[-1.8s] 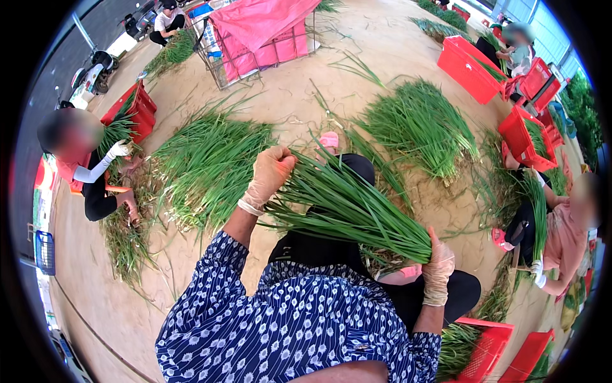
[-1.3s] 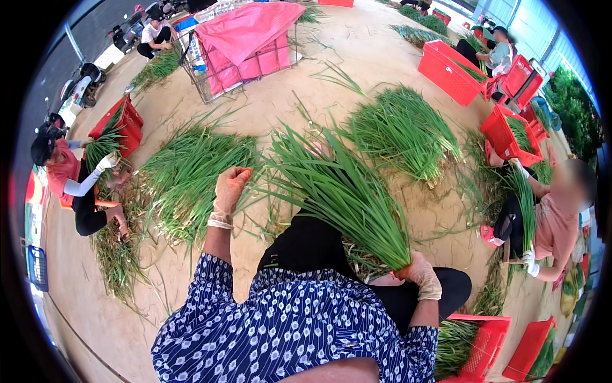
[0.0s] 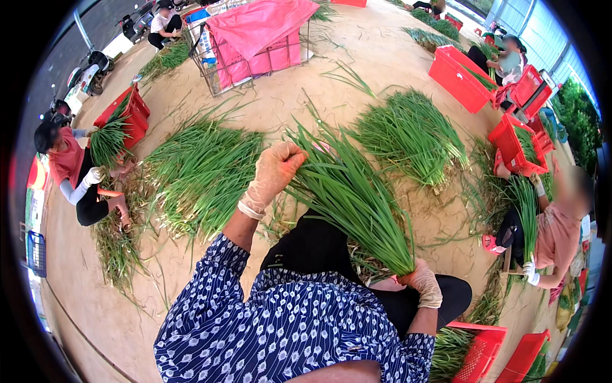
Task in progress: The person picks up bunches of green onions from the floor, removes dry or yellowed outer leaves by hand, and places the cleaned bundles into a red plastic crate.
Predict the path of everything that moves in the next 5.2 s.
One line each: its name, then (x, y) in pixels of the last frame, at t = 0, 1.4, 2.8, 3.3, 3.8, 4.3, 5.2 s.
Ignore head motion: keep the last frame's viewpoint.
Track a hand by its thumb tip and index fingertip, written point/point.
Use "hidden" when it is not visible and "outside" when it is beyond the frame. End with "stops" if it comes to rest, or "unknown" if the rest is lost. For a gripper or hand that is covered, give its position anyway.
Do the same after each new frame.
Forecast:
left hand: (301, 158)/(301, 156) (271, 153)/(275, 152) (282, 182)/(284, 184) (305, 191)/(306, 190) (242, 176)/(241, 169) (271, 191)/(268, 189) (261, 188)/(263, 181)

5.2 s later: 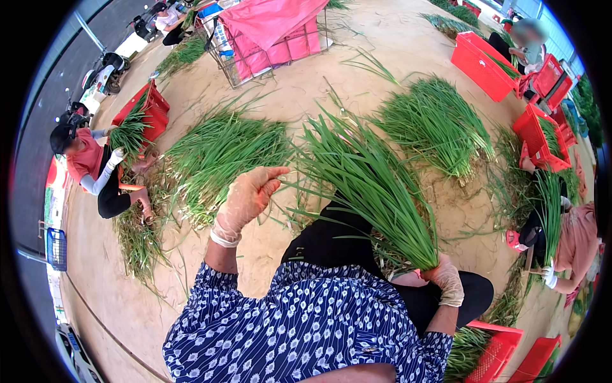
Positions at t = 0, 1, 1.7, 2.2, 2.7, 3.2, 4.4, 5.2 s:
bunch of trimmed green onions: (378, 193) (378, 189) (381, 190) (381, 187) (402, 181) (444, 175) (490, 222) (485, 224)
left hand: (281, 180)/(283, 172) (286, 137)/(288, 137) (327, 179)/(329, 177) (279, 161)/(281, 165) (308, 176)/(316, 176) (434, 234)/(435, 205) (428, 253)/(449, 220) (522, 176)/(523, 171)
right hand: (420, 275)/(425, 261) (421, 279)/(423, 263) (420, 277)/(423, 264) (416, 274)/(417, 261) (409, 268)/(411, 253) (394, 230)/(408, 217) (455, 230)/(472, 209) (435, 233)/(446, 211)

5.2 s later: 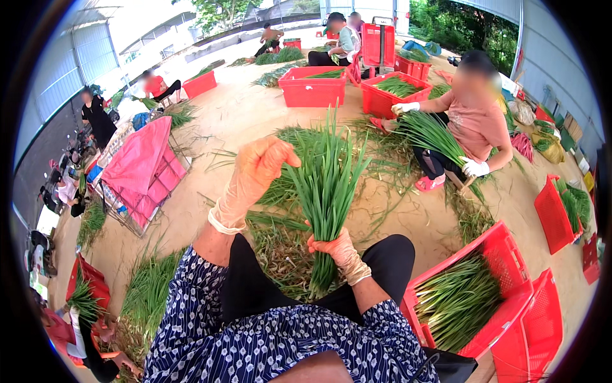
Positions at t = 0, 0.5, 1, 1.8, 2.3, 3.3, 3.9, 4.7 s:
bunch of trimmed green onions: (326, 206) (321, 209) (319, 217) (317, 209) (313, 212) (314, 215) (308, 218) (342, 207)
left hand: (292, 157)/(293, 153) (305, 170)/(303, 175) (309, 177)/(307, 177) (264, 159)/(269, 159) (275, 161)/(282, 161) (267, 163)/(273, 157) (273, 179)/(273, 179) (315, 280)/(314, 232)
right hand: (312, 244)/(310, 223) (310, 248)/(305, 228) (308, 248)/(307, 239) (314, 254)/(306, 234) (311, 257)/(302, 238) (311, 260)/(302, 240) (309, 261)/(300, 243) (319, 226)/(321, 208)

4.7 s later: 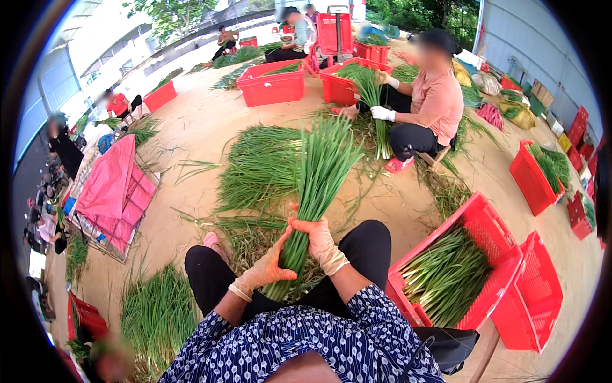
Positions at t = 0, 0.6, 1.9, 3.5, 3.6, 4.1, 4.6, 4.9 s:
bunch of trimmed green onions: (314, 201) (320, 195) (344, 203) (360, 224) (377, 222) (474, 251) (471, 281) (464, 288)
left hand: (298, 278)/(289, 231) (310, 268)/(301, 233) (303, 266)/(295, 220) (299, 267)/(300, 264) (299, 265)/(300, 267) (296, 272)/(297, 276) (299, 279)/(301, 280) (298, 279)/(300, 280)
right hand: (294, 224)/(293, 206) (298, 220)/(301, 199) (323, 201)/(324, 189) (396, 211)/(390, 171) (402, 208)/(397, 169) (489, 233)/(493, 228) (460, 287)/(478, 287) (454, 280)/(477, 283)

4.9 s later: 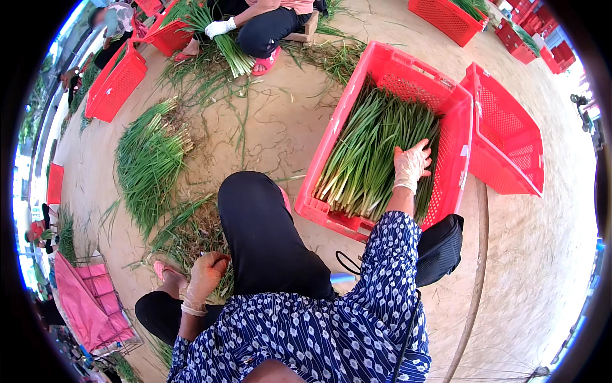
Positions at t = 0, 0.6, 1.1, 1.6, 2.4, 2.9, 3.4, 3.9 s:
bunch of trimmed green onions: (411, 158) (395, 154) stops
few thin green onion stalks: (180, 218) (180, 218) (180, 218) (180, 218) (132, 232) (182, 252) hidden hidden
bunch of green onions with dry leaves: hidden (162, 180) (162, 180) (162, 180) (162, 180) (162, 180) (166, 175) (173, 191)
left hand: (223, 262)/(227, 260) (215, 270)/(218, 266) (213, 252)/(215, 252) (210, 206)/(210, 206) (146, 199)/(143, 193) (208, 233)/(208, 234) (187, 154)/(186, 135) (196, 185)/(196, 181)
right hand: (396, 149)/(427, 140) (391, 148)/(412, 139) (387, 130)/(407, 122) (272, 156)/(255, 140) (295, 176)/(283, 161) (290, 182)/(281, 164) (291, 188)/(285, 169) (291, 190)/(282, 170)

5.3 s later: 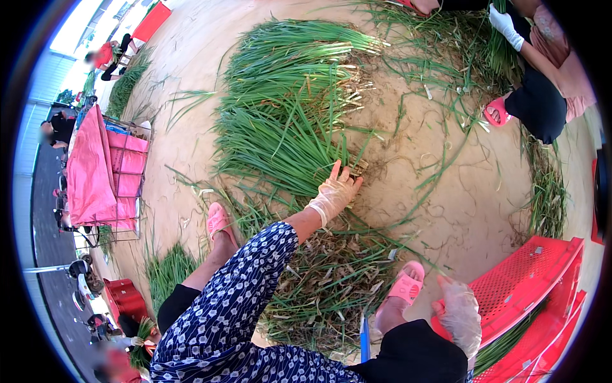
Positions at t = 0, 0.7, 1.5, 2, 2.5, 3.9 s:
bunch of green onions with dry leaves: (292, 161) (284, 188) (256, 238) (158, 214) (217, 177) (425, 197)
left hand: (336, 190)/(361, 179) (313, 245)/(333, 227) (217, 280)/(199, 247) (91, 255)/(68, 230) (88, 232)/(57, 210) (367, 257)/(363, 197)
right hand: (435, 306)/(443, 279) (378, 268)/(380, 240) (329, 212)/(327, 183) (343, 228)/(328, 210) (366, 259)/(358, 251) (448, 228)/(433, 176)

